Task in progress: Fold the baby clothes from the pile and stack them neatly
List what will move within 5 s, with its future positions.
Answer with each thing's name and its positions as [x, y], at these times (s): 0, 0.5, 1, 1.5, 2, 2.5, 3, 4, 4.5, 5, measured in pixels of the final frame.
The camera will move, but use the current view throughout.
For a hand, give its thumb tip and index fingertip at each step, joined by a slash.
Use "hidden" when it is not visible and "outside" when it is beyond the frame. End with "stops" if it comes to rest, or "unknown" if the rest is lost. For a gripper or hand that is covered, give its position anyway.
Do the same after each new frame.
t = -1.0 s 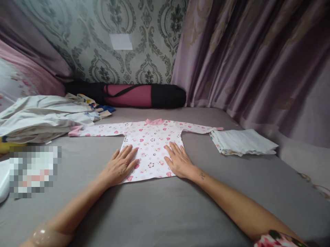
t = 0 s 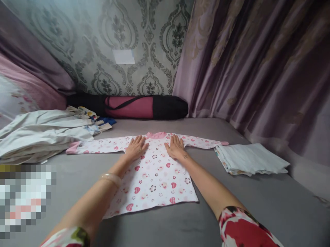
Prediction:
white baby shirt with pink print: [153, 168] [153, 168] [157, 168] [160, 168] [167, 165] [171, 162] [165, 163] [157, 168] [156, 170] [156, 171]
left hand: [148, 145]/[145, 138] [144, 142]/[141, 136] [150, 143]/[152, 139] [177, 139]/[180, 139] [184, 144]/[182, 138] [188, 146]/[183, 138] [162, 132]/[161, 134] [147, 133]/[144, 128] [142, 135]/[138, 130] [140, 137]/[139, 133]

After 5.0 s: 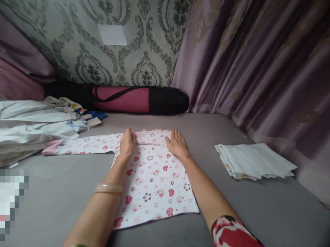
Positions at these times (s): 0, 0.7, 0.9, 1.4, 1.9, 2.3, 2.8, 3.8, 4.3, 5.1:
white baby shirt with pink print: [152, 173] [150, 173] [150, 173] [150, 173] [150, 173] [150, 173] [150, 173] [150, 173] [145, 174] [130, 178]
left hand: [134, 135]/[133, 129] [154, 142]/[155, 135] [154, 142]/[151, 134] [150, 139]/[144, 131] [147, 139]/[141, 132] [144, 137]/[137, 131] [137, 128]/[131, 124] [76, 141]/[71, 139] unknown
right hand: [167, 137]/[173, 130] [157, 143]/[156, 134] [158, 142]/[162, 133] [160, 140]/[165, 131] [165, 139]/[170, 131] [170, 136]/[174, 129] [165, 133]/[170, 127] [135, 134]/[142, 127] [132, 135]/[138, 128] [115, 146]/[122, 134]

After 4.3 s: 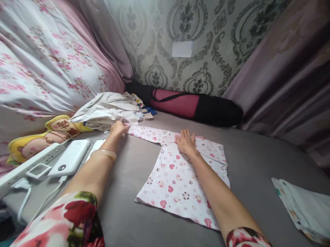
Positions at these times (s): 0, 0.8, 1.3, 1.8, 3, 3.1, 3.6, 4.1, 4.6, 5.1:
right hand: [177, 136]/[181, 131] [163, 141]/[168, 132] [196, 136]/[190, 135] [215, 139]/[208, 139] [200, 144]/[198, 136] [194, 146]/[193, 137] [193, 147]/[193, 139] [198, 146]/[200, 140] [205, 146]/[209, 142] [210, 148]/[215, 144]

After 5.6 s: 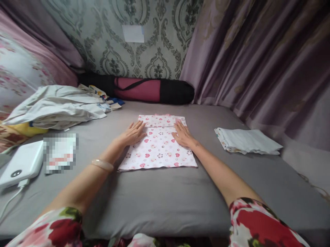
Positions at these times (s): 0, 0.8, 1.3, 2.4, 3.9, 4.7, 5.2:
white baby shirt with pink print: [160, 141] [160, 141] [160, 143] [160, 130] [161, 126] stops
left hand: [146, 134]/[145, 124] [126, 171]/[131, 168] [122, 168]/[131, 170] [134, 118]/[136, 121] [141, 123]/[136, 126] [147, 122]/[147, 118] [158, 125]/[156, 119]
right hand: [172, 134]/[174, 124] [196, 170]/[188, 164] [199, 166]/[189, 163] [188, 124]/[186, 126] [187, 123]/[187, 125] [175, 120]/[173, 117] unknown

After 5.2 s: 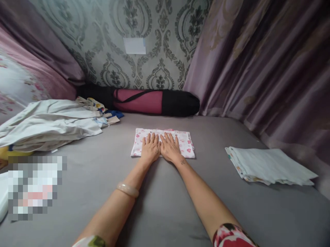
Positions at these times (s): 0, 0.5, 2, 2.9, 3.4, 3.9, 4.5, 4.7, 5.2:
left hand: [160, 143]/[157, 135] [156, 140]/[152, 133] [152, 138]/[147, 132] [134, 133]/[135, 129] [129, 132]/[131, 129] [128, 132]/[131, 129] [131, 131]/[133, 128] [140, 132]/[143, 127] [153, 138]/[153, 132]

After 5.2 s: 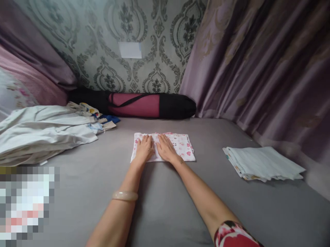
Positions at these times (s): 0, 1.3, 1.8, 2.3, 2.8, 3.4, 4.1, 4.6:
left hand: [153, 142]/[152, 136] [151, 143]/[145, 137] [159, 145]/[154, 138] [162, 146]/[158, 138] [157, 144]/[150, 137] [148, 140]/[141, 135] [148, 140]/[149, 135] [141, 140]/[140, 135]
right hand: [158, 143]/[159, 135] [180, 141]/[185, 136] [174, 142]/[176, 135] [165, 147]/[165, 138] [174, 143]/[177, 135] [178, 141]/[181, 134] [152, 139]/[153, 132] [172, 138]/[174, 133]

